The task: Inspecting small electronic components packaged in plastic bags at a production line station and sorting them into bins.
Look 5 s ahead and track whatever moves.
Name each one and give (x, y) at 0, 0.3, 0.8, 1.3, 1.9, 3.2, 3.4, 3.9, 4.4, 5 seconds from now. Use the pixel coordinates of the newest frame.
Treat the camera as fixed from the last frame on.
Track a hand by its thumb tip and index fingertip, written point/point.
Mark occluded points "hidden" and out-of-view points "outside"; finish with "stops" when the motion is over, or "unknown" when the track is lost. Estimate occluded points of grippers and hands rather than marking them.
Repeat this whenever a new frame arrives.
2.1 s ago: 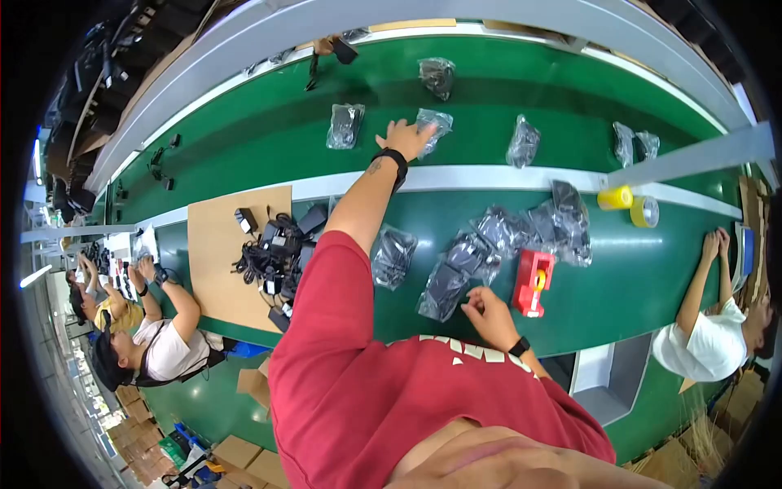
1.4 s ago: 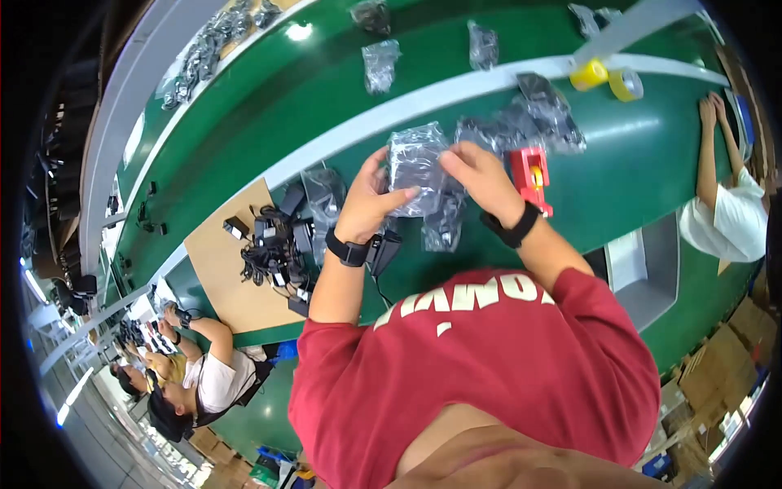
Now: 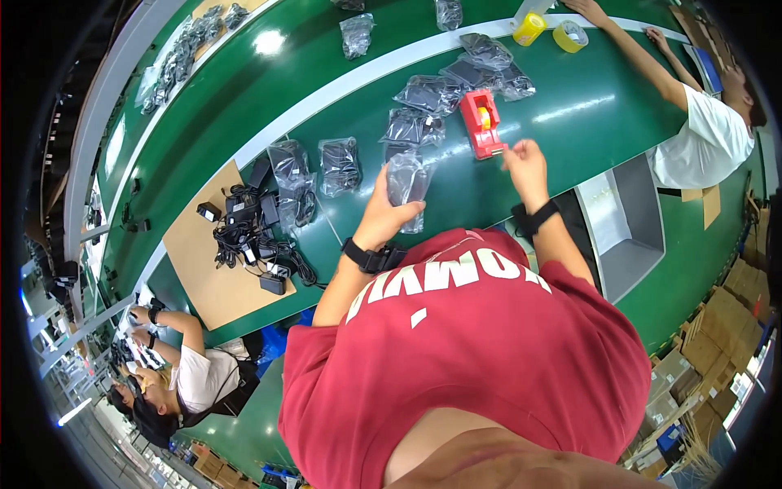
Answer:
black adapter in clear plastic bag: (408, 186) (412, 185) (414, 179) (417, 198) (403, 176) outside stops
black adapter in clear plastic bag: hidden hidden hidden hidden hidden outside outside (380, 95) (380, 138) (379, 166)
left hand: (422, 206)/(399, 161) (425, 205)/(401, 162) (431, 201)/(393, 158) (424, 208)/(429, 189) (410, 187)/(408, 159) outside outside (372, 116)/(366, 78) (366, 146)/(360, 114) (372, 170)/(369, 140)
right hand: (502, 148)/(510, 150) (502, 166)/(507, 173) (429, 191)/(438, 192) (425, 191)/(440, 179) (429, 174)/(427, 154) (420, 175)/(419, 173) (425, 170)/(423, 172) (391, 78)/(392, 79) (385, 111)/(377, 117) (410, 139)/(403, 153)

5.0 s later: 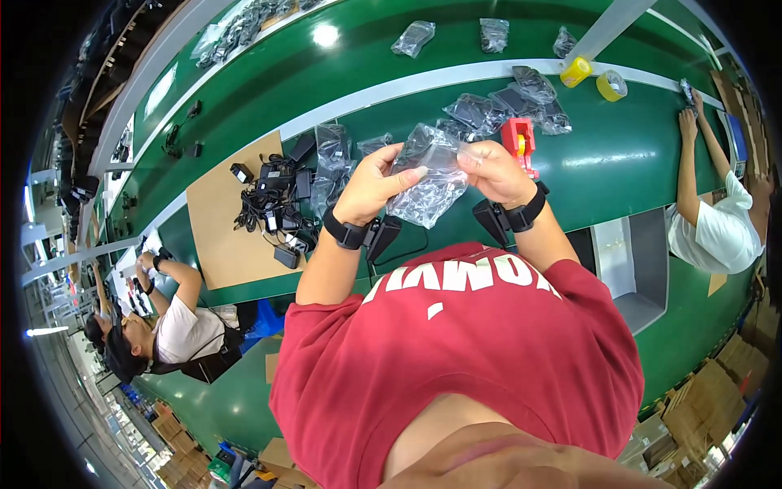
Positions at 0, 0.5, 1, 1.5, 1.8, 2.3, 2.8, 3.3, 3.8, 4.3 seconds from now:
black adapter in clear plastic bag: (428, 174) (424, 169) (417, 177) (423, 162) (433, 165) (437, 210) (430, 200) (445, 199) (445, 207) (443, 223)
left hand: (423, 175)/(423, 148) (431, 196)/(416, 140) (419, 199)/(409, 144) (439, 186)/(394, 136) (442, 199)/(417, 146) (444, 226)/(447, 207) (438, 218)/(435, 193) (457, 217)/(448, 189) (454, 223)/(452, 198) (439, 224)/(462, 227)
right hand: (462, 156)/(452, 167) (452, 152)/(456, 165) (446, 156)/(450, 165) (444, 156)/(451, 164) (450, 170)/(462, 173) (533, 153)/(536, 153) (538, 184)/(536, 192) (490, 202)/(490, 209) (456, 206)/(466, 210) (458, 220)/(481, 206)

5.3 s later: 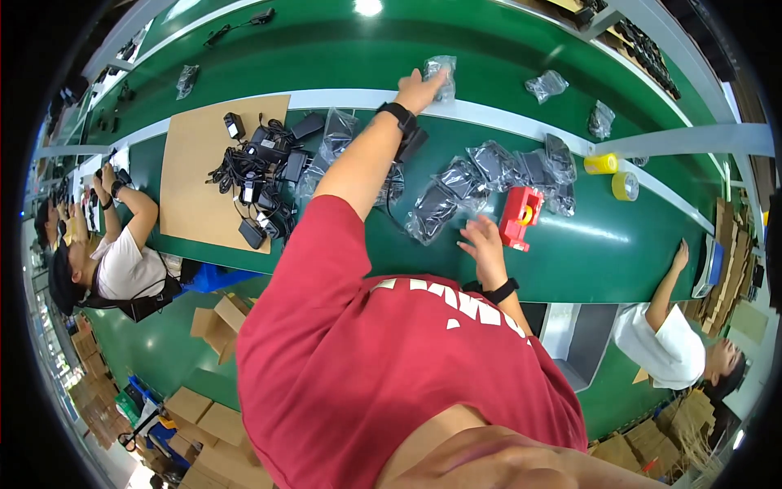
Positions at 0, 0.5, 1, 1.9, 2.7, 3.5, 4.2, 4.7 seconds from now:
black adapter in clear plastic bag: (440, 77) (469, 80) stops
black adapter in clear plastic bag: (338, 128) (367, 124) (437, 213) (444, 224) (452, 220) (446, 231) (445, 227) (436, 233)
left hand: (450, 75)/(416, 72) (371, 138)/(356, 116) (422, 218)/(425, 188) (430, 236)/(416, 189) (439, 221)/(442, 195) (439, 258)/(433, 195) (441, 255)/(439, 190) (430, 261)/(432, 209)
right hand: (472, 226)/(478, 215) (453, 211)/(451, 200) (465, 207)/(463, 215) (470, 218)/(468, 219) (469, 219)/(470, 216) (449, 230)/(455, 217) (462, 224)/(453, 216) (501, 236)/(503, 229)

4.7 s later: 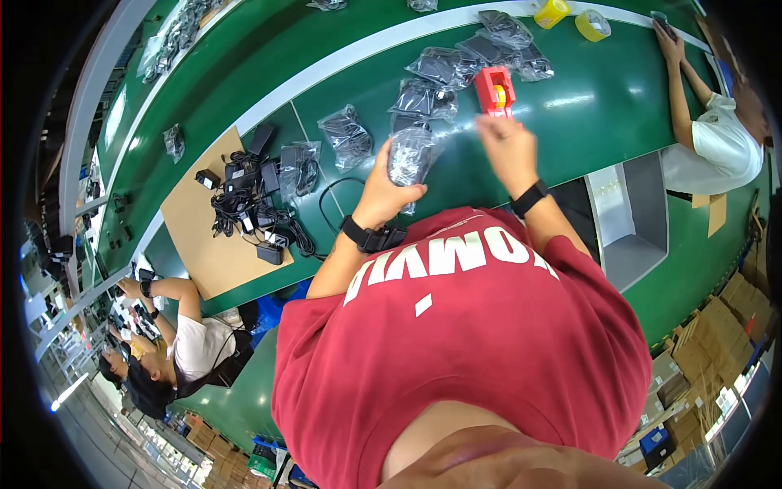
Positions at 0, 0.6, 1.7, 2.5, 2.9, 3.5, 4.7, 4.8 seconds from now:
black adapter in clear plastic bag: (411, 159) (417, 156) (418, 165) outside (330, 4) stops
black adapter in clear plastic bag: (328, 4) (328, 4) (328, 4) (328, 4) outside (395, 63) (413, 142) (419, 145)
left hand: (422, 189)/(400, 141) (425, 183)/(393, 136) (419, 179)/(428, 174) (321, 19)/(291, 12) outside (405, 109)/(376, 65) (424, 157)/(384, 99) (427, 166)/(388, 102)
right hand: (481, 128)/(481, 121) (512, 140)/(511, 146) (427, 168)/(446, 156) (449, 163)/(448, 150) (450, 155)/(447, 151) (420, 66)/(421, 70) (435, 122)/(435, 130) (440, 126)/(439, 135)

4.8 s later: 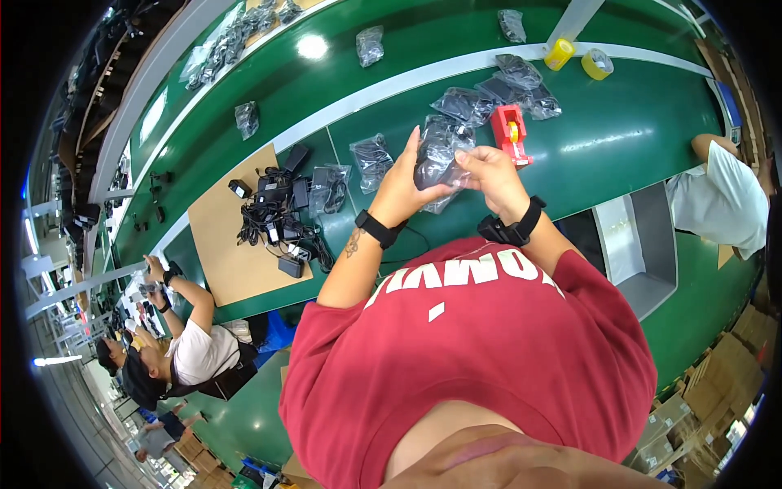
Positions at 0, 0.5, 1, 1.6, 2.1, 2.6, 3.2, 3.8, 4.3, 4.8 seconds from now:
black adapter in clear plastic bag: (440, 159) (447, 178) (432, 186) (445, 182) (444, 192) (422, 204) (395, 100) (380, 60) stops
black adapter in clear plastic bag: (247, 119) (247, 119) (247, 119) (247, 119) (247, 119) (247, 119) (247, 119) (286, 81) (393, 132) (416, 157)
left hand: (446, 188)/(415, 129) (450, 206)/(429, 156) (440, 210)/(415, 164) (451, 203)/(427, 160) (450, 214)/(429, 171) (417, 203)/(436, 198) (399, 121)/(377, 90) (300, 91)/(286, 88) (392, 154)/(390, 131) (434, 184)/(390, 145)
right hand: (459, 152)/(457, 161) (497, 150)/(501, 142) (527, 173)/(532, 171) (453, 196)/(458, 202) (452, 200)/(454, 198) (438, 196)/(459, 183) (420, 129)/(431, 128) (447, 135)/(444, 133) (420, 127)/(422, 132) (434, 166)/(440, 165)

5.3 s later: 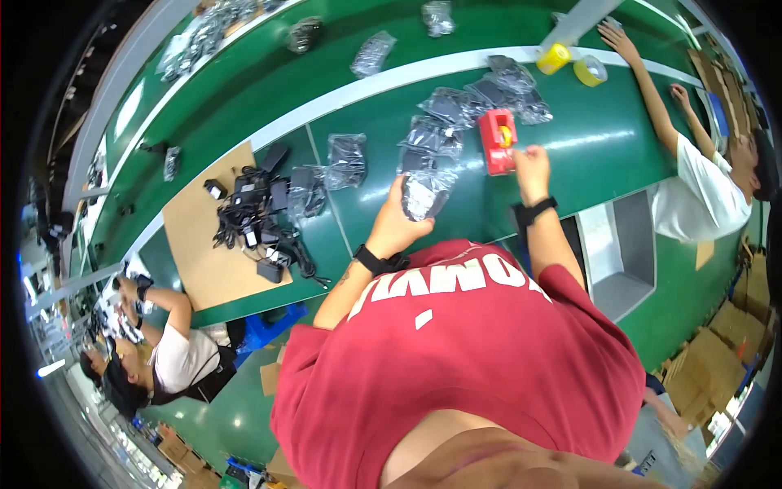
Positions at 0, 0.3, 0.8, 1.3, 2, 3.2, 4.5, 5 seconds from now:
black adapter in clear plastic bag: (425, 193) (424, 199) (424, 193) (429, 194) (437, 211) (308, 66) stops
black adapter in clear plastic bag: (346, 160) (346, 160) (346, 160) (346, 160) (346, 160) (346, 160) (424, 178) (426, 204)
left hand: (429, 221)/(401, 175) (427, 227)/(402, 186) (431, 214)/(400, 172) (443, 211)/(408, 170) (439, 220)/(445, 196) (332, 109)/(301, 95) (438, 208)/(396, 161) (432, 226)/(406, 175)
right hand: (511, 152)/(524, 152) (515, 179)/(513, 186) (512, 197)/(517, 200) (441, 207)/(453, 212) (442, 209)/(459, 208) (470, 185)/(470, 178) (435, 186)/(440, 186) (511, 149)/(520, 149)

